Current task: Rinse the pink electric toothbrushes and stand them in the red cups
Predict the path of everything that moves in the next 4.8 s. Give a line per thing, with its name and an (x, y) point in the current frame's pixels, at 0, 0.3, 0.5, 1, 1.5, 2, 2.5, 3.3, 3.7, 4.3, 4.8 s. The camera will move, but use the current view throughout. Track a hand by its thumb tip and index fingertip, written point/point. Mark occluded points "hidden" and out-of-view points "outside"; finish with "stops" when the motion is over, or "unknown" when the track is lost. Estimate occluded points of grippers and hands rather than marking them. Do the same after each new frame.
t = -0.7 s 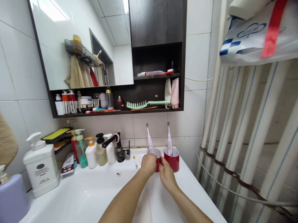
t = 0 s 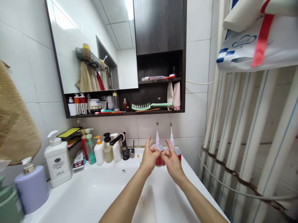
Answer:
pink Hello Kitty electric toothbrush: (172, 140) (172, 140) (172, 140) (172, 140) (177, 160) (145, 172) (138, 166) (160, 207) stops
red cup with gold ornament: (177, 154) (177, 154) (177, 154) (177, 154) (174, 178) (145, 202) (141, 194) stops
white and yellow brush head: (171, 127) (171, 127) (171, 127) (171, 127) (180, 137) (147, 152) (141, 144) (164, 163) (165, 164) (166, 165) (167, 166)
left hand: (159, 152)/(150, 138) (162, 156)/(146, 133) (148, 151)/(153, 150) (141, 155)/(149, 175) (146, 177)/(149, 187) (146, 179)/(144, 168) (140, 167)/(138, 159) (152, 190)/(166, 207) (153, 191)/(165, 210) (154, 191)/(164, 210) (155, 192)/(166, 212)
right hand: (162, 154)/(167, 141) (162, 154)/(168, 134) (167, 152)/(159, 150) (164, 152)/(166, 157) (174, 177)/(177, 179) (147, 200)/(146, 199) (144, 189)/(143, 182) (162, 171)/(158, 174) (163, 172)/(160, 175) stops

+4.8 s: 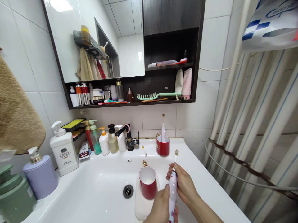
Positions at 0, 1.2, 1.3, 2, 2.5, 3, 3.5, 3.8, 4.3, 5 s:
pink Hello Kitty electric toothbrush: (172, 195) (164, 186) (161, 183) (154, 176) (174, 195) (173, 195) (172, 194) (171, 193) stops
white and yellow brush head: (176, 156) (167, 154) (153, 150) (147, 146) (149, 149) stops
white and yellow brush head: (144, 151) (144, 151) (144, 151) (144, 151) (182, 155) (180, 155) (176, 155) (175, 155) (174, 154) (173, 153)
left hand: (165, 181)/(176, 200) (157, 173)/(169, 190) (153, 169)/(165, 183) (147, 166)/(159, 178) (166, 183)/(175, 199) (165, 183)/(176, 201) (162, 179)/(176, 200) (162, 179)/(176, 199) (163, 181)/(173, 196) (162, 181)/(172, 195)
right hand: (174, 163)/(171, 166) (169, 159)/(167, 158) (155, 156)/(154, 155) (143, 150)/(143, 149) (175, 158)/(177, 162) (176, 159)/(179, 166) (173, 161)/(174, 169) (173, 162)/(171, 170) (171, 162)/(171, 171) (170, 162)/(166, 170)

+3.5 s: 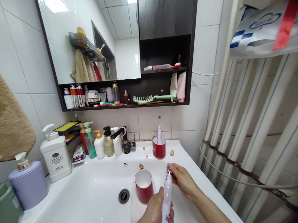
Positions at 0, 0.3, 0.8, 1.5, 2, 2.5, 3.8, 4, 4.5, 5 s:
plain pink electric toothbrush: (159, 135) (159, 135) (159, 135) (159, 135) (159, 135) (159, 135) (159, 135) (159, 135) (160, 141) (153, 171)
pink Hello Kitty electric toothbrush: (167, 197) (166, 196) (166, 195) (165, 195) (164, 197) (149, 166) (174, 142) (177, 139) (173, 138) (173, 138)
red cup with gold ornament: (159, 148) (159, 148) (159, 148) (159, 148) (159, 148) (159, 148) (159, 148) (159, 148) (162, 155) (152, 190)
red cup with gold ornament: (144, 186) (144, 186) (144, 186) (144, 186) (144, 186) (144, 186) (186, 164) (182, 155) (176, 152) (176, 152)
white and yellow brush head: (159, 120) (159, 120) (159, 120) (159, 120) (159, 120) (159, 120) (159, 120) (159, 120) (161, 123) (156, 142)
white and yellow brush head: (171, 157) (170, 157) (170, 156) (168, 155) (167, 154) (161, 136) (174, 124) (175, 123) (170, 122) (170, 122)
left hand: (157, 182)/(172, 203) (157, 182)/(171, 202) (159, 184)/(169, 199) (157, 184)/(167, 198) (157, 181)/(167, 195) (146, 183)/(146, 178) (183, 160)/(187, 160) (180, 153)/(183, 153) (160, 156)/(162, 154) (149, 198)/(153, 189)
right hand: (168, 163)/(169, 171) (168, 164)/(166, 173) (166, 164)/(166, 174) (165, 165)/(161, 173) (163, 166)/(160, 174) (154, 152)/(150, 151) unknown

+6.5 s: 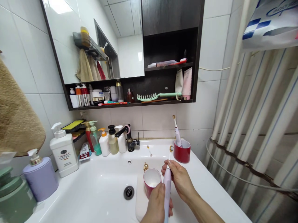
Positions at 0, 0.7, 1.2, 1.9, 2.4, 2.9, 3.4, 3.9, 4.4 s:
plain pink electric toothbrush: (167, 192) (167, 194) (156, 179) (154, 175) (164, 188) (170, 195) (169, 196) stops
white and yellow brush head: (170, 153) (173, 154) (156, 143) (148, 148) (141, 152) stops
white and yellow brush head: (149, 150) (149, 150) (149, 150) (149, 150) (172, 149) (174, 155) (173, 154) stops
left hand: (163, 181)/(171, 194) (162, 180)/(171, 195) (148, 168)/(158, 180) (146, 168)/(156, 177) (157, 177)/(165, 189) (163, 183)/(173, 199) (159, 181)/(173, 199) (163, 183)/(171, 197) (158, 180)/(172, 197)
right hand: (168, 161)/(165, 163) (171, 160)/(167, 163) (153, 145)/(153, 148) (147, 149)/(148, 147) (165, 153)/(165, 156) (172, 159)/(175, 166) (170, 160)/(173, 169) stops

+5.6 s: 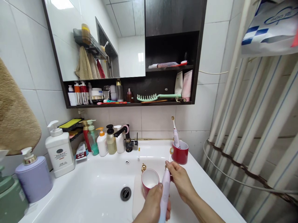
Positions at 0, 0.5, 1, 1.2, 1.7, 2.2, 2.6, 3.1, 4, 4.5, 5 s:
plain pink electric toothbrush: (165, 194) (153, 166) (150, 171) (154, 160) (159, 135) stops
pink Hello Kitty electric toothbrush: (176, 138) (176, 138) (176, 138) (176, 138) (176, 138) (176, 138) (176, 138) (176, 138) (182, 144) (153, 170) (142, 171)
red cup with gold ornament: (149, 183) (149, 183) (155, 191) (159, 180) (165, 147) stops
red cup with gold ornament: (180, 152) (180, 152) (180, 152) (180, 152) (180, 152) (180, 152) (180, 152) (180, 152) (183, 161) (154, 202) (151, 193)
white and yellow brush head: (170, 154) (161, 130) (147, 146) (149, 137) (157, 121) stops
white and yellow brush head: (173, 121) (173, 121) (173, 121) (173, 121) (173, 121) (173, 121) (173, 121) (173, 121) (183, 124) (151, 144) (131, 133)
left hand: (159, 180)/(168, 194) (149, 179)/(148, 173) (153, 194)/(157, 194) (157, 178)/(160, 178) (168, 149)/(165, 146) (164, 147)/(164, 138) (179, 148)/(159, 121) (146, 138)/(164, 161) (158, 183)/(162, 199) (157, 174)/(152, 161) (139, 158)/(134, 151)
right hand: (167, 162)/(168, 171) (156, 145)/(155, 150) (147, 157)/(148, 164) (157, 156)/(156, 152) (166, 156)/(166, 148) (170, 153)/(171, 144) (181, 148)/(184, 123) (183, 146)/(179, 167) (184, 160)/(184, 160) (159, 202)/(155, 197) unknown

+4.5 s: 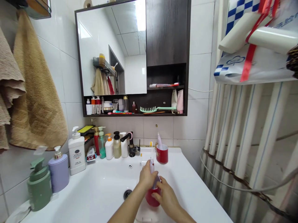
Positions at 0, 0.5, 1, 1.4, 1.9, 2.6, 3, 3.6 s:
pink Hello Kitty electric toothbrush: (153, 171) (143, 171) (163, 192) (166, 191) (166, 193) (166, 194) (150, 186) (147, 177)
red cup with gold ornament: (153, 195) (150, 187) (147, 180) stops
white and yellow brush head: (151, 149) (135, 139) (162, 159) (171, 156) (171, 157) (172, 158) (157, 156) (144, 153)
left hand: (155, 172)/(152, 162) (142, 157)/(138, 152) (167, 185)/(164, 180) (163, 182)/(170, 193) (161, 181)/(168, 195) (160, 181)/(170, 196) (146, 168)/(154, 179) (139, 164)/(149, 176)

